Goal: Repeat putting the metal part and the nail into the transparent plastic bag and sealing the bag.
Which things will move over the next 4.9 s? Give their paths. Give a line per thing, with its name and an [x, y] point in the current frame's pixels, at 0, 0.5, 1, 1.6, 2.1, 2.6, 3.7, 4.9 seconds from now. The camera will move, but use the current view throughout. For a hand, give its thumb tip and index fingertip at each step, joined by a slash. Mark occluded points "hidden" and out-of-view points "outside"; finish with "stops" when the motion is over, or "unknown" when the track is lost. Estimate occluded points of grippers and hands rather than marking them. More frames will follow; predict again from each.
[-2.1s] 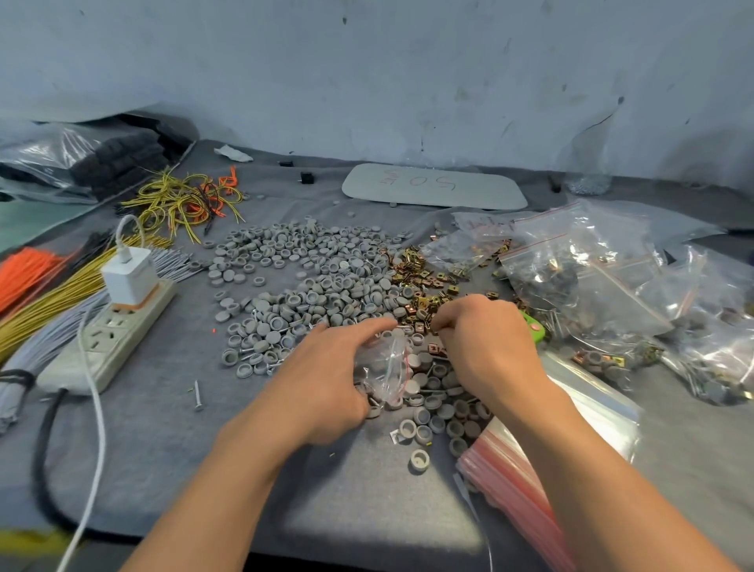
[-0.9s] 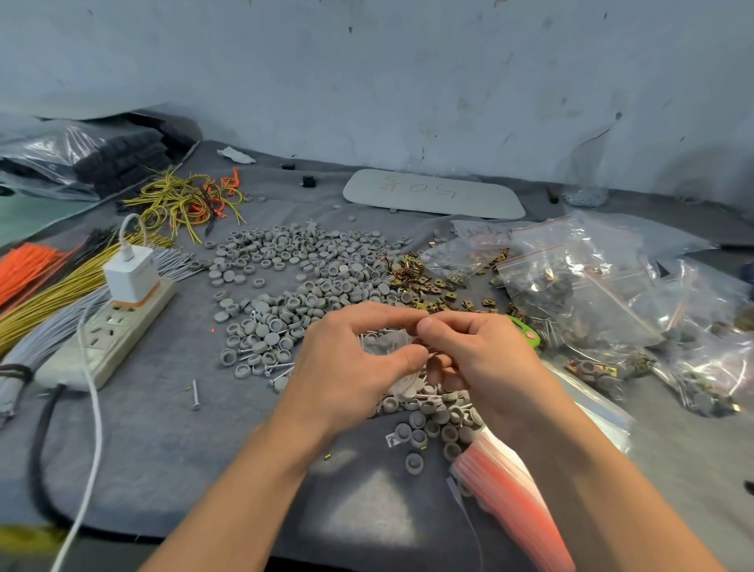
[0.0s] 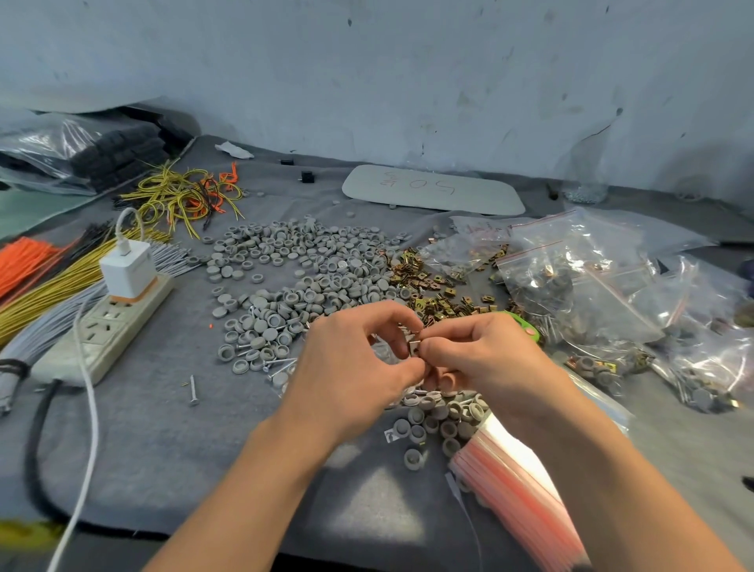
small clear zip bag: [386, 354] [386, 373] [387, 373] [392, 375] [397, 371] [374, 334] [349, 302] [370, 321]
brass metal clip: [415, 347] [422, 340] [418, 344] [423, 360] hidden hidden hidden hidden
left hand: [431, 363]/[428, 337] [393, 326]/[399, 315] [401, 319]/[396, 307] [416, 344]/[416, 332] [365, 409]/[422, 307] [381, 359]/[390, 266] [355, 335]/[337, 252] [379, 340]/[389, 307]
right hand: [421, 352]/[409, 353] [425, 361]/[405, 332] [417, 357]/[407, 344] [426, 369]/[401, 349] [426, 363]/[422, 359] [412, 333]/[397, 307] [423, 341]/[417, 336] [419, 298]/[407, 288]

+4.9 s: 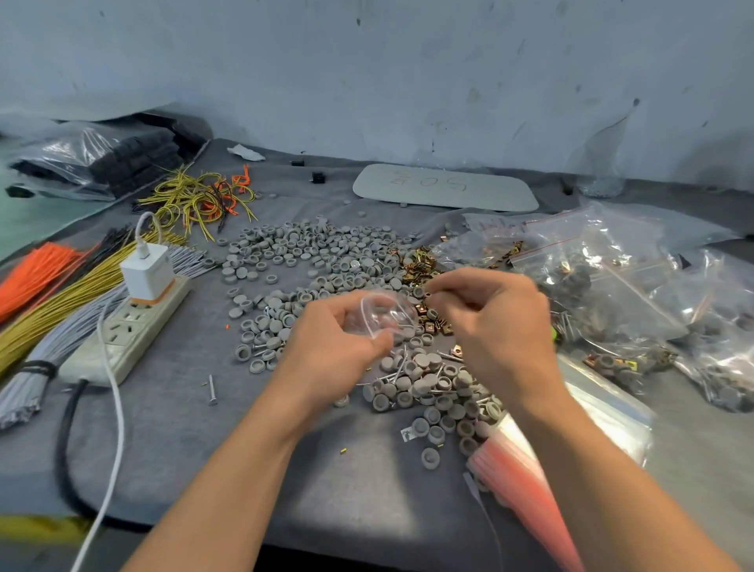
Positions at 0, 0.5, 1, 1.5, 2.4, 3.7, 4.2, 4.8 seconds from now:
small clear zip bag: [384, 321] [347, 287] [370, 300] [375, 303] [402, 328] [374, 294] stops
brass metal clip: hidden hidden [433, 320] [423, 318] [420, 312] hidden hidden hidden
left hand: [393, 340]/[403, 306] [369, 310]/[362, 257] [385, 319]/[386, 268] [388, 322]/[390, 275] [416, 361]/[420, 280] [387, 304]/[380, 252] [388, 305]/[380, 252] [392, 310]/[385, 253]
right hand: [433, 297]/[421, 287] [465, 341]/[446, 341] [450, 320]/[432, 323] [427, 317]/[418, 323] [436, 305]/[423, 307] [459, 329]/[451, 327] [476, 328]/[474, 317] [486, 325]/[461, 328]

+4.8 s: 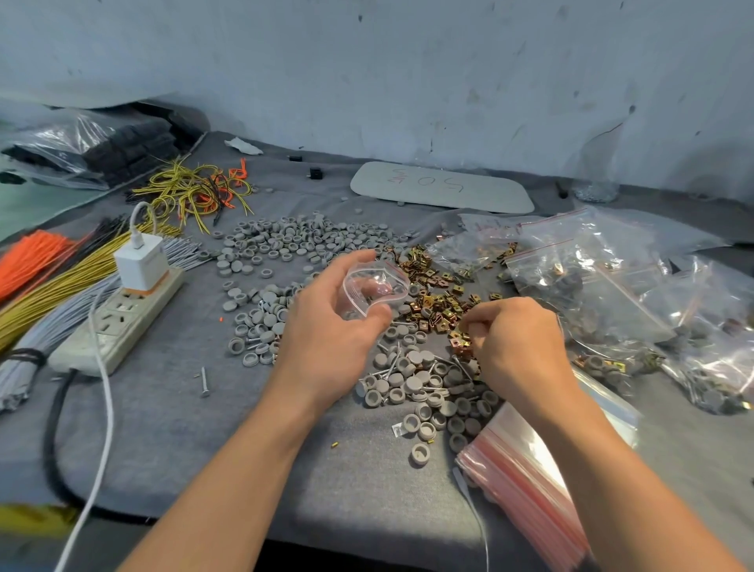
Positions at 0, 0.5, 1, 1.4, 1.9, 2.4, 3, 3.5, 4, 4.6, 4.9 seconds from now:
small clear zip bag: [375, 290] [377, 295] [375, 297] [395, 317] [381, 312] [387, 316] [377, 335] [377, 338] [369, 341] [381, 342] [392, 337]
brass metal clip: hidden hidden [480, 302] [409, 300] hidden hidden hidden hidden hidden hidden hidden
left hand: [387, 306]/[382, 249] [389, 313]/[384, 252] [390, 316]/[383, 254] [419, 336]/[410, 276] [398, 303]/[408, 290] [363, 282]/[364, 277] [364, 289]/[362, 290] [369, 291]/[363, 297] [376, 299]/[381, 301] [370, 291]/[388, 300] [365, 267]/[397, 294]
right hand: [479, 323]/[455, 326] [467, 340]/[460, 346] [480, 308]/[470, 292] [412, 298]/[409, 290] [398, 311]/[393, 278] [430, 282]/[431, 289] [417, 287]/[417, 295] [405, 290]/[410, 297] [386, 296]/[387, 299] [405, 300]/[413, 309] [424, 286]/[405, 295]

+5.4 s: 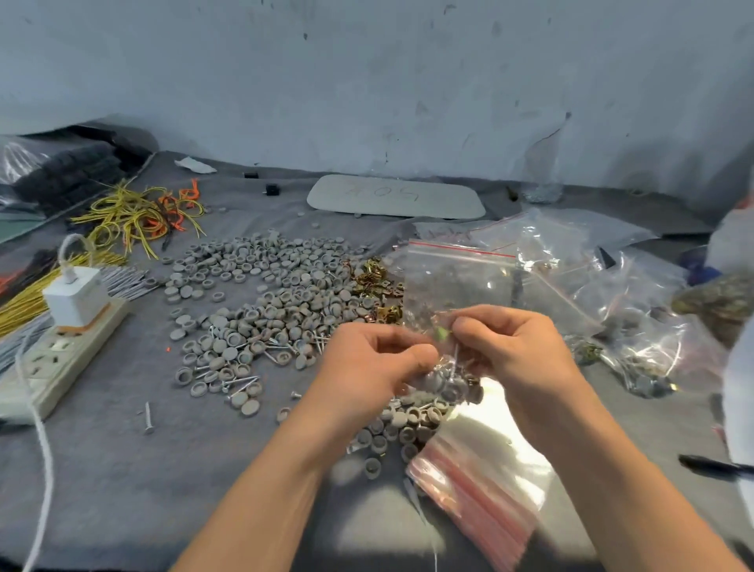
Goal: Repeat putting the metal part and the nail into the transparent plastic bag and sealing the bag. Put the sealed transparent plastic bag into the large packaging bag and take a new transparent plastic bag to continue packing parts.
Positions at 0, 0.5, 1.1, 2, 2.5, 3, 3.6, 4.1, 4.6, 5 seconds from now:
small clear zip bag: [457, 313] [565, 312] [554, 333] [552, 342] stops
small clear zip bag: hidden hidden hidden [507, 451] [506, 421] [474, 319] [347, 308] [307, 349] [291, 399] [261, 387]
left hand: [431, 353]/[435, 355] [556, 353]/[563, 300] [563, 396]/[565, 333] [499, 421]/[520, 412] [495, 372]/[504, 333] [435, 325]/[445, 328] [336, 337]/[362, 336] [308, 360]/[324, 350] [326, 390]/[278, 399] [278, 381]/[249, 385]
right hand: [451, 327]/[439, 328] [587, 307]/[576, 307] [562, 367]/[543, 319] [519, 470]/[503, 402] [533, 390]/[541, 409] [500, 336]/[482, 350] [355, 332]/[370, 330] [297, 328]/[295, 365] [311, 349]/[340, 387] [296, 349]/[304, 376]

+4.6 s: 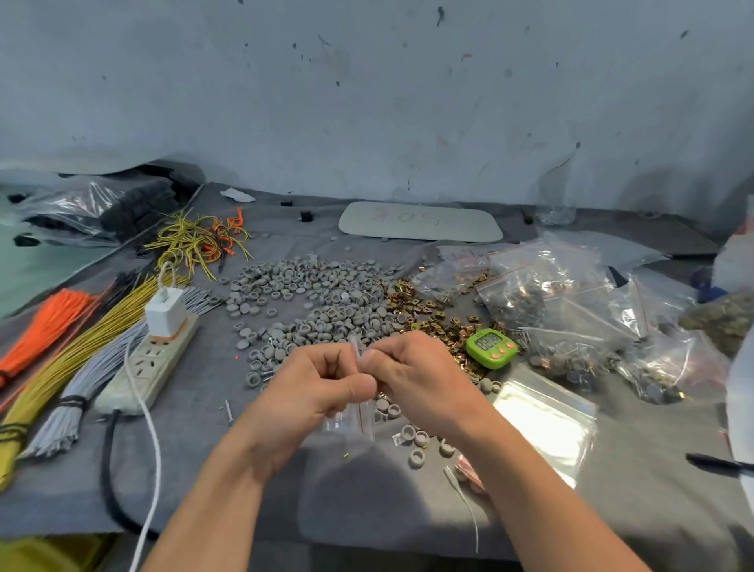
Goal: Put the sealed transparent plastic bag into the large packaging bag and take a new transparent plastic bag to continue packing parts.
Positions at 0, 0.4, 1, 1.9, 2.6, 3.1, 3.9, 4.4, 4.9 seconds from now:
small clear zip bag: [355, 395] [327, 386] [333, 337] [349, 356] [292, 318] [280, 311] [289, 316] [342, 338] [348, 336]
left hand: [383, 388]/[348, 394] [338, 383]/[322, 384] [330, 348]/[328, 327] [326, 404]/[361, 315] [279, 344]/[280, 302] [271, 335]/[269, 312] [285, 338]/[283, 309] [359, 360]/[343, 317] [369, 363]/[361, 313]
right hand: [366, 356]/[392, 386] [352, 356]/[362, 378] [324, 363]/[308, 376] [338, 357]/[318, 357] [346, 319]/[334, 313] [349, 328]/[348, 309] [383, 307]/[377, 316] [352, 311]/[353, 304] [332, 317]/[328, 322]

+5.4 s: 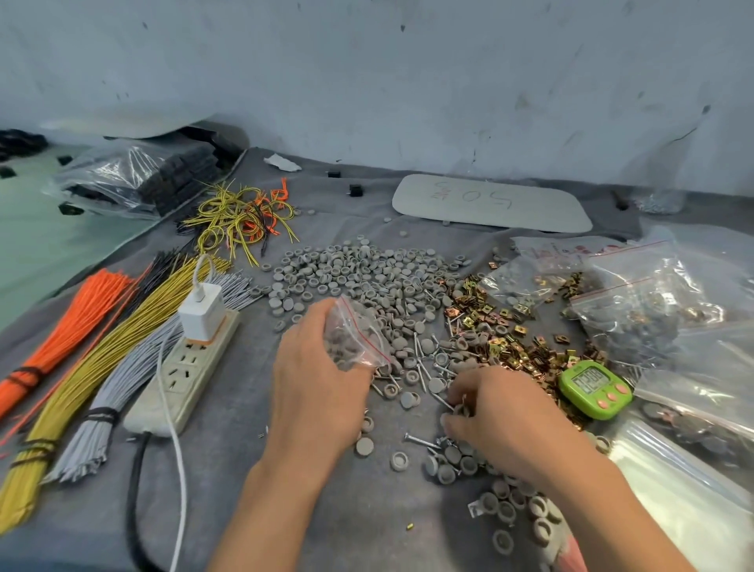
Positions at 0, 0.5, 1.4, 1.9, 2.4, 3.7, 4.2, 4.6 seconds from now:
small clear zip bag: [355, 336] [363, 346] [433, 383] [406, 369] [417, 373] [442, 385] [440, 367] [439, 362]
left hand: [369, 355]/[351, 309] [367, 366]/[349, 311] [434, 415]/[438, 346] [429, 393]/[408, 353] [432, 400]/[419, 349] [451, 404]/[445, 339] [450, 388]/[446, 332] [450, 381]/[436, 323]
right hand: [441, 413]/[445, 406] [473, 392]/[469, 399] [431, 369]/[432, 382] [504, 418]/[498, 417] [504, 412]/[506, 418] [477, 359]/[470, 374] [486, 357]/[473, 365] [489, 407]/[477, 403]

